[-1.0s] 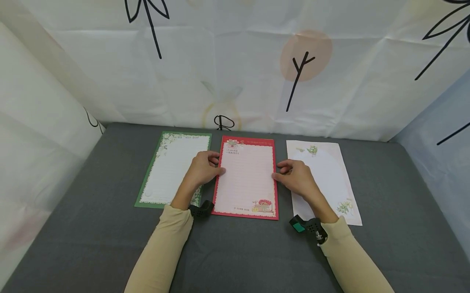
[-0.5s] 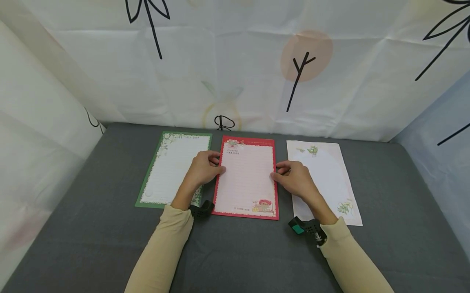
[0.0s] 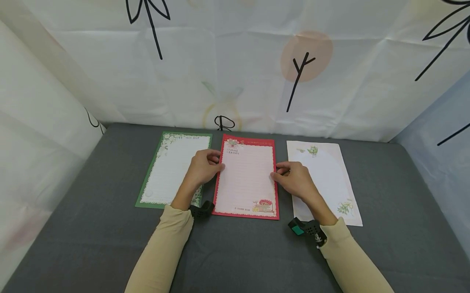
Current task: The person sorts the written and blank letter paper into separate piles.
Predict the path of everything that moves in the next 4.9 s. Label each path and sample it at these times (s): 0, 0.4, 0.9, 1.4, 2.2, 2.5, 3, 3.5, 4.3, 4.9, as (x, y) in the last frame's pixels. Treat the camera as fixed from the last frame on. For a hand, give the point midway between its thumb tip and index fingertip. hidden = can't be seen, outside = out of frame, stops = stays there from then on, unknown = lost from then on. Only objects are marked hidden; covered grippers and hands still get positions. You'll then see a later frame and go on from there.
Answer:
red-bordered letter paper: (247, 176) (247, 176) (248, 176) (248, 176) (250, 172) (250, 169) (244, 168) (230, 161) (202, 156) (185, 160)
left hand: (221, 160) (221, 159) (222, 159) (222, 159) (222, 157) (221, 159) (214, 156) (200, 150) (171, 145) (155, 147)
right hand: (274, 171) (274, 171) (275, 170) (276, 168) (277, 165) (278, 163) (273, 162) (258, 157) (229, 152) (212, 156)

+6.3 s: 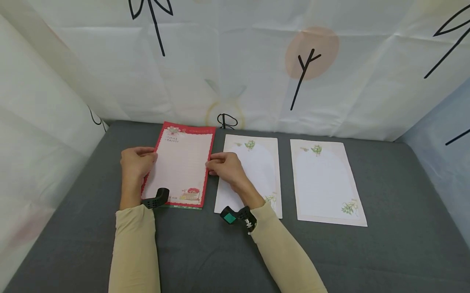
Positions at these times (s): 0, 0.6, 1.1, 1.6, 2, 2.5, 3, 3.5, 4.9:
left hand: (151, 152) (152, 154) (151, 154) (149, 153) (152, 148) (158, 145) (173, 143) (190, 144) (219, 154)
right hand: (206, 160) (205, 162) (205, 162) (208, 161) (214, 159) (227, 157) (242, 156) (258, 156) (278, 159)

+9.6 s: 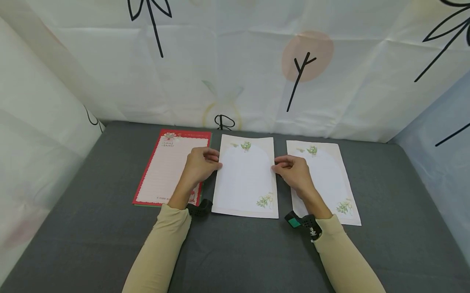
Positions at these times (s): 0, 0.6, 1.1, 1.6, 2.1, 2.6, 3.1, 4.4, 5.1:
white letter paper with leaf sprigs: (247, 174) (246, 174) (246, 174) (247, 174) (247, 174) (248, 174) (247, 174) (250, 163) (253, 158)
left hand: (219, 161) (220, 157) (220, 159) (221, 161) (221, 161) (221, 161) (221, 160) (219, 153) (220, 150)

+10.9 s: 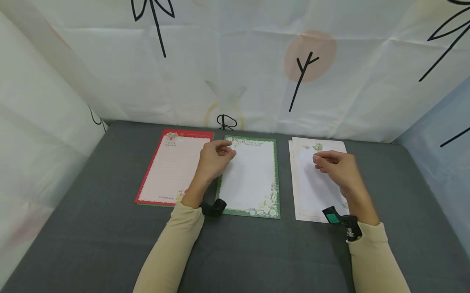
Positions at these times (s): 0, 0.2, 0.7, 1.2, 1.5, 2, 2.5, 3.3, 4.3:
left hand: (232, 148) (225, 147) (221, 150) (224, 158) stops
right hand: (315, 156) (306, 156) (288, 157) (281, 163) (278, 165) stops

